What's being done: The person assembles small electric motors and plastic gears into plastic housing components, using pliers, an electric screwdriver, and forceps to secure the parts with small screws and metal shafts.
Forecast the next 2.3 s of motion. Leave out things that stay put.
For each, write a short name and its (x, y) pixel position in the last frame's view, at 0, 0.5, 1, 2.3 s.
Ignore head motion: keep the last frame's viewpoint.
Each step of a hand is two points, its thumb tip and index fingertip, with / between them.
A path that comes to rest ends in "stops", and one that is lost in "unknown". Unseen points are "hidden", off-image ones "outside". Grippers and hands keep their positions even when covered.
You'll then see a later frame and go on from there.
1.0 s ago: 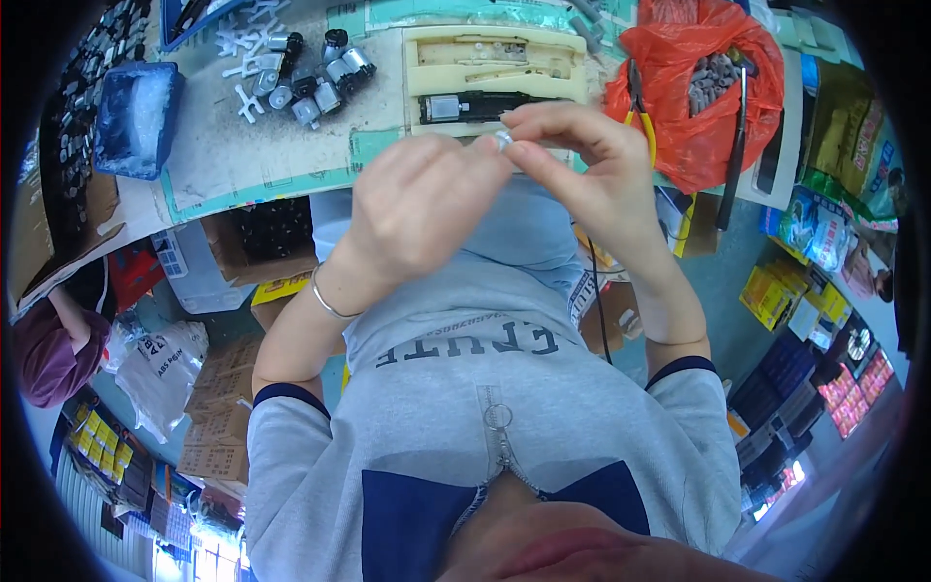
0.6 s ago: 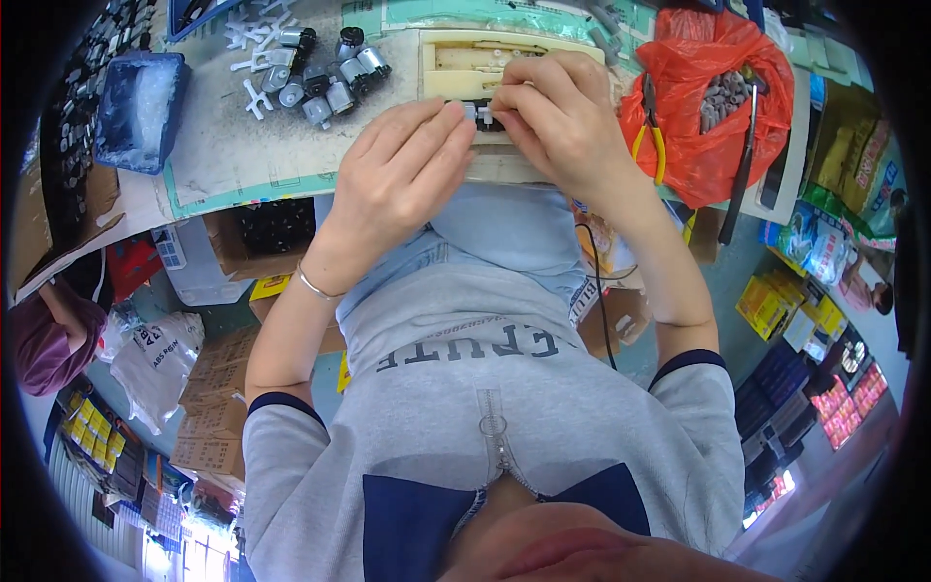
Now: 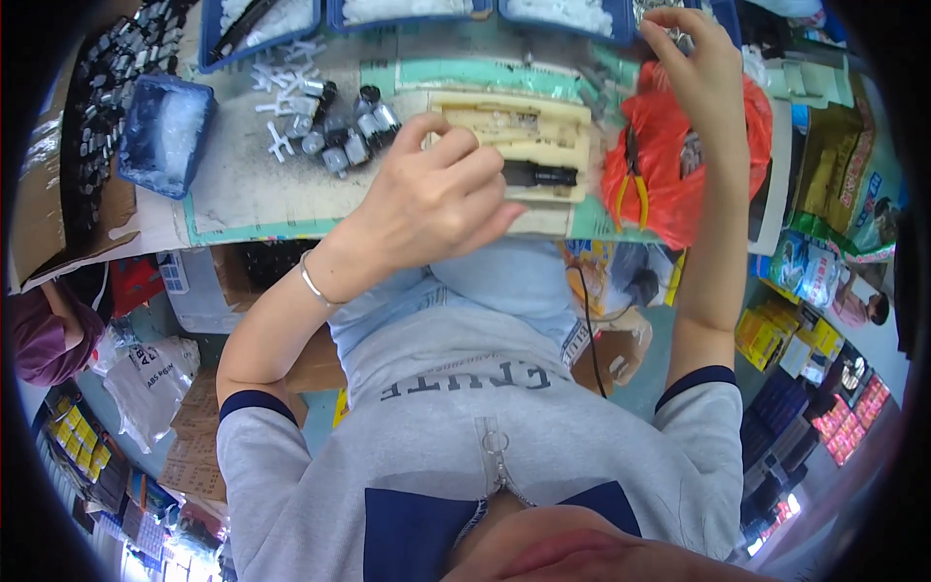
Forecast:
thin metal shaft: hidden hidden (575, 65) (510, 183)
left hand: (500, 198)/(496, 178) outside (534, 60)/(525, 56) (488, 227)/(504, 199)
right hand: (643, 34)/(651, 29) (649, 10)/(658, 11) (597, 68)/(623, 60) (527, 193)/(528, 185)

